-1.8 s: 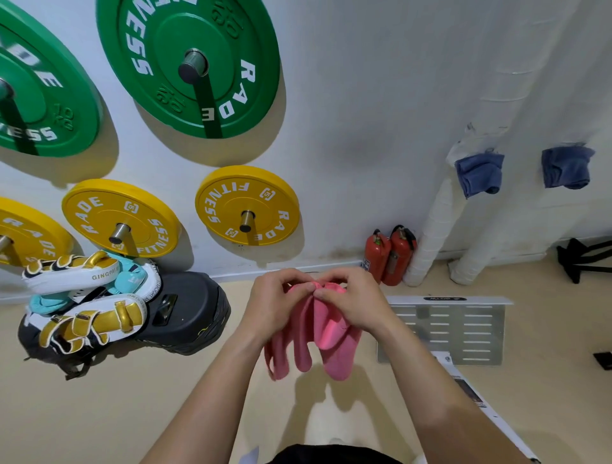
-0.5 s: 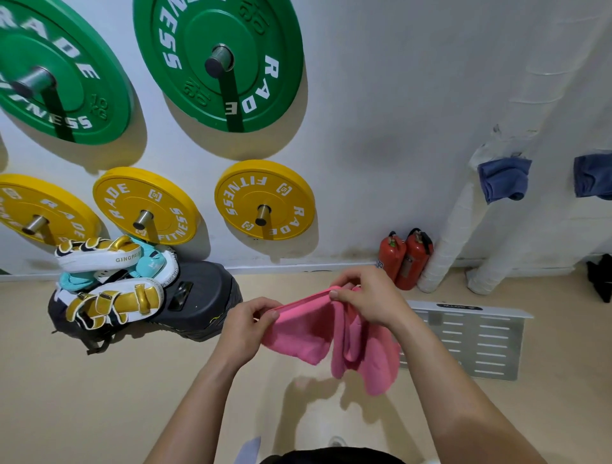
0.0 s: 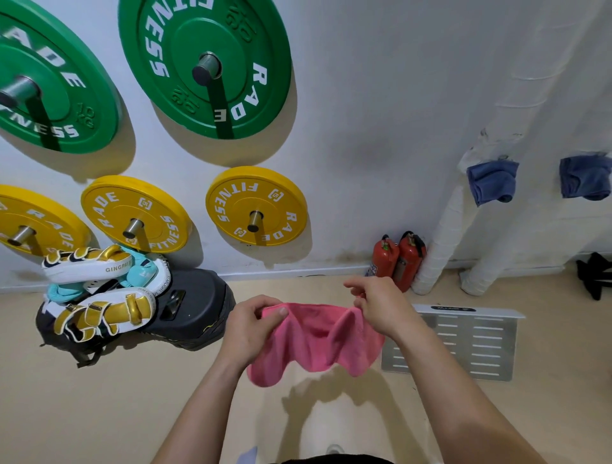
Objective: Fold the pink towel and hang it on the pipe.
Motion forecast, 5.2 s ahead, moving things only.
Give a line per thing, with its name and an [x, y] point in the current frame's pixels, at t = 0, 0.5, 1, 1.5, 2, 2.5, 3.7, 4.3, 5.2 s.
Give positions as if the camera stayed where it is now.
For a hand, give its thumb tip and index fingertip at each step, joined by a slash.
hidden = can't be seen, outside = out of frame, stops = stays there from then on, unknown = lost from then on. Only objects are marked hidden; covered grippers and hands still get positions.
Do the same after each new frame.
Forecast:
pink towel: [316, 337] [329, 337] [323, 338] [323, 322] [305, 332] [317, 321] [331, 311] [322, 326] [315, 358]
left hand: [285, 310]/[285, 310] [309, 312]/[310, 310] [311, 314]/[322, 301] [315, 292]/[313, 292] [314, 292]/[311, 294] [307, 299]/[305, 296] [263, 331]/[260, 322] [257, 308]/[259, 314] [306, 317]/[310, 313]
right hand: [362, 300]/[344, 281] [339, 306]/[332, 296] [332, 296]/[335, 286] [320, 291]/[321, 289] [314, 302]/[316, 293] [314, 280]/[314, 278] [374, 258]/[376, 262] [385, 278]/[384, 281] [311, 317]/[312, 316]

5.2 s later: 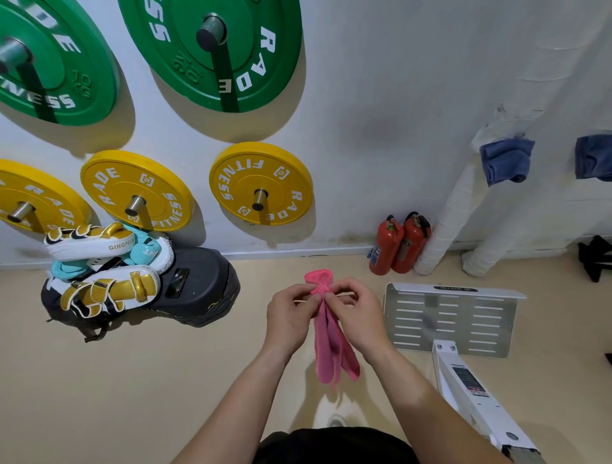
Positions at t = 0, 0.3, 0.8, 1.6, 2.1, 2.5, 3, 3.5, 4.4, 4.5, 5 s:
pink towel: [331, 335] [325, 317] [328, 319] [319, 308] [317, 304] [335, 274] [321, 268] [324, 280] [311, 289] [310, 298] [330, 287]
left hand: [321, 295]/[324, 291] [313, 303]/[320, 289] [301, 306]/[302, 279] [302, 278]/[293, 265] [324, 274]/[313, 261] [324, 311]/[319, 299] [250, 278]/[258, 275] [250, 258]/[249, 270] [322, 278]/[318, 267] [307, 279]/[313, 270] [304, 252]/[303, 254]
right hand: [326, 294]/[328, 294] [323, 299]/[325, 292] [333, 289]/[332, 286] [355, 272]/[355, 269] [325, 281]/[331, 270] [323, 212]/[315, 213] [390, 219]/[390, 228] [391, 245]/[393, 251] [326, 295]/[301, 270] [328, 294]/[314, 275] [344, 289]/[348, 280]

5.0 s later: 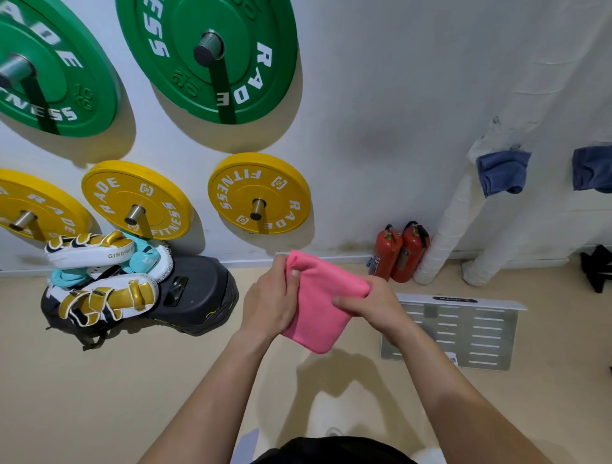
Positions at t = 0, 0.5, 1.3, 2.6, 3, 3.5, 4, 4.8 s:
pink towel: [320, 301] [384, 255] outside outside outside outside outside outside
left hand: [294, 267]/[294, 268] [354, 226]/[350, 231] outside outside outside outside outside outside
right hand: [335, 303]/[338, 294] [410, 234]/[410, 249] outside outside outside outside outside outside

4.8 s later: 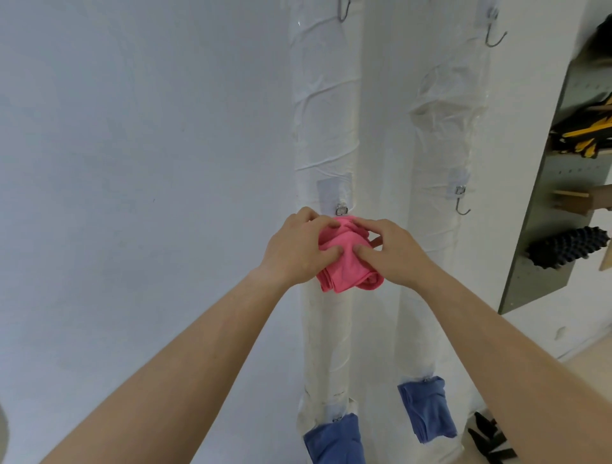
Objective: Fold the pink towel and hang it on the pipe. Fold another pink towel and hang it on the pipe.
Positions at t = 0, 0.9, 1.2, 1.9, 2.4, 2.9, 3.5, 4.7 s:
pink towel: [347, 255] [321, 255] [328, 275] hidden hidden hidden hidden hidden
left hand: [340, 244]/[339, 222] [286, 271]/[266, 231] [167, 398]/[156, 339] unknown
right hand: [356, 244]/[345, 216] [331, 265]/[334, 231] [208, 381]/[225, 320] unknown

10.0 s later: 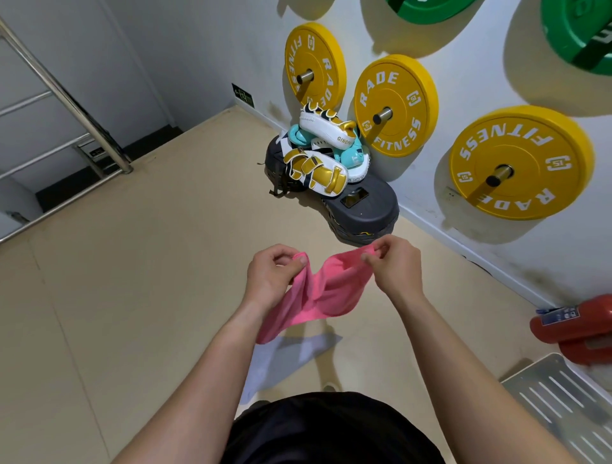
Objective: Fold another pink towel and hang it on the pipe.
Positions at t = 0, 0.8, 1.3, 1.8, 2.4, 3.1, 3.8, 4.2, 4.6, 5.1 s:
pink towel: [318, 290] [340, 303] [320, 320] [330, 300] [328, 299] [324, 282] [335, 266] [337, 272] [338, 277] [323, 260]
left hand: [303, 259]/[302, 261] [329, 279]/[334, 277] [322, 275]/[322, 274] [325, 279]/[326, 270] [312, 276]/[322, 277] [274, 278]/[280, 273] [258, 282]/[263, 277] [268, 279]/[273, 279] [272, 271]/[273, 272] [252, 232]/[255, 236]
right hand: [366, 255]/[366, 254] [341, 275]/[336, 274] [325, 282]/[324, 278] [329, 263]/[325, 265] [330, 254]/[327, 258] [354, 251]/[351, 254] [383, 221]/[380, 227] [400, 238]/[397, 241] [404, 239]/[398, 245] [394, 237]/[386, 238]

